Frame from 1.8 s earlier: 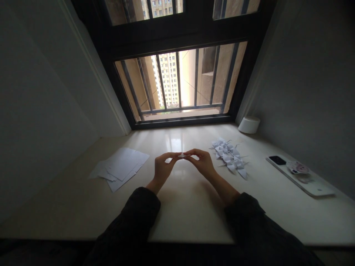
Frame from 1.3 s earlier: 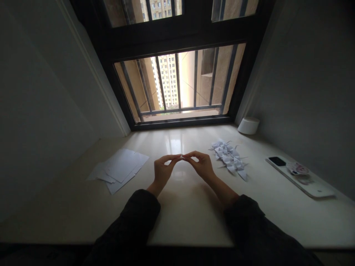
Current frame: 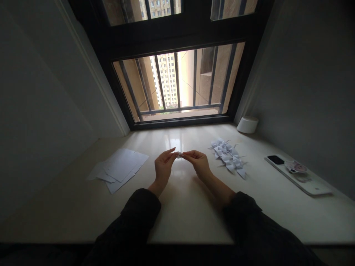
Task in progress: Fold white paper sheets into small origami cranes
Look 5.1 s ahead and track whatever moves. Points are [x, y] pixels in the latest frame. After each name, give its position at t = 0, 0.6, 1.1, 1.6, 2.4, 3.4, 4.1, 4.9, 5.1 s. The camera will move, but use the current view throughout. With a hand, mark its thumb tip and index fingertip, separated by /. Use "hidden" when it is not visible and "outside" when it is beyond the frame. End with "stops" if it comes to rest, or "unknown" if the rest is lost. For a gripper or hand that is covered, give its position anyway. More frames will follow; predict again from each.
left hand: [178, 155]/[175, 149] [183, 160]/[181, 155] [184, 161]/[184, 162] [184, 162]/[183, 162] [185, 163]/[185, 164] [183, 160]/[183, 161] [183, 159]/[183, 160] stops

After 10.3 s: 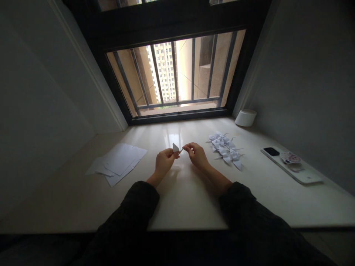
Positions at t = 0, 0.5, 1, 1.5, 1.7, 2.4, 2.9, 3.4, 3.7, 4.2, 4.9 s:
left hand: [179, 152]/[178, 154] [182, 154]/[179, 151] [177, 149]/[177, 148] [176, 148]/[176, 151] [176, 148]/[176, 151] [174, 147]/[174, 148] [174, 148]/[175, 148] [173, 148]/[174, 147] [174, 148]/[175, 147] [174, 149]/[175, 148] [177, 149]/[177, 148]
right hand: [184, 147]/[183, 149] [180, 150]/[180, 151] [177, 154]/[178, 155] [177, 158]/[178, 157] [177, 158]/[178, 158] [177, 154]/[178, 155] [177, 154]/[178, 154] [178, 151]/[179, 154] [179, 151]/[179, 155] stops

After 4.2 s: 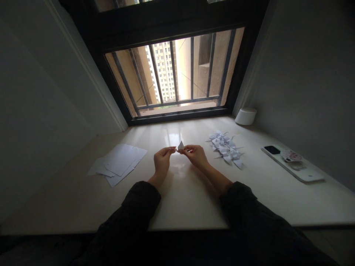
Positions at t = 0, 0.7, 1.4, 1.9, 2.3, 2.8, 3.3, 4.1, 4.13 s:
left hand: [174, 149]/[175, 148] [177, 149]/[177, 147] [177, 149]/[179, 149] [176, 148]/[177, 149] [177, 151]/[178, 153] [181, 152]/[180, 149] [176, 148]/[177, 149] [177, 148]/[177, 156] [178, 148]/[177, 156]
right hand: [180, 149]/[180, 152] [180, 149]/[181, 152] [181, 146]/[179, 148] [183, 144]/[181, 143] [182, 147]/[180, 147] [181, 147]/[182, 151] [181, 146]/[182, 151] [179, 149]/[181, 155] [179, 149]/[181, 156]

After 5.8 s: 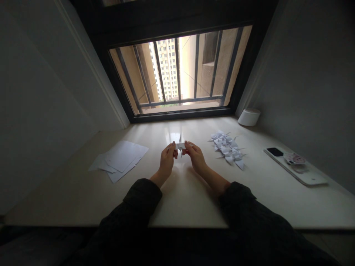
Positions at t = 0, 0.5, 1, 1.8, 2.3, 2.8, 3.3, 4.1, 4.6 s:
left hand: [175, 143]/[175, 153] [178, 146]/[181, 153] [179, 147]/[181, 148] [177, 145]/[177, 145] [181, 148]/[182, 146] [183, 150]/[183, 149] [181, 149]/[183, 148] [175, 147]/[174, 144] [179, 150]/[177, 147]
right hand: [185, 142]/[184, 151] [188, 141]/[188, 150] [184, 142]/[186, 151] [184, 147]/[181, 140] [188, 146]/[181, 143] [188, 146]/[187, 150] [189, 148]/[191, 154] [179, 154]/[177, 155] [180, 148]/[180, 155]

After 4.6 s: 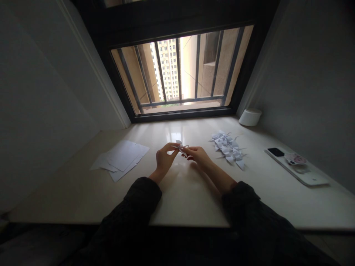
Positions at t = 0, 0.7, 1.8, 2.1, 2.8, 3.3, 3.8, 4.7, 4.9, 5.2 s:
small white origami crane: [180, 146] [180, 146] [180, 146] [178, 146] [181, 146] [197, 139] [218, 137] stops
left hand: [180, 150]/[179, 147] [179, 148]/[178, 144] [180, 148]/[178, 143] [179, 147]/[176, 142] [180, 148]/[178, 144] [183, 149]/[178, 139] [186, 151]/[184, 145] stops
right hand: [182, 148]/[182, 154] [180, 150]/[180, 154] [180, 154]/[181, 153] [186, 147]/[186, 144] [189, 145]/[190, 147] [206, 136]/[206, 136] [223, 137]/[224, 138] [221, 139]/[223, 139] [223, 136]/[225, 135] [218, 128]/[218, 128]

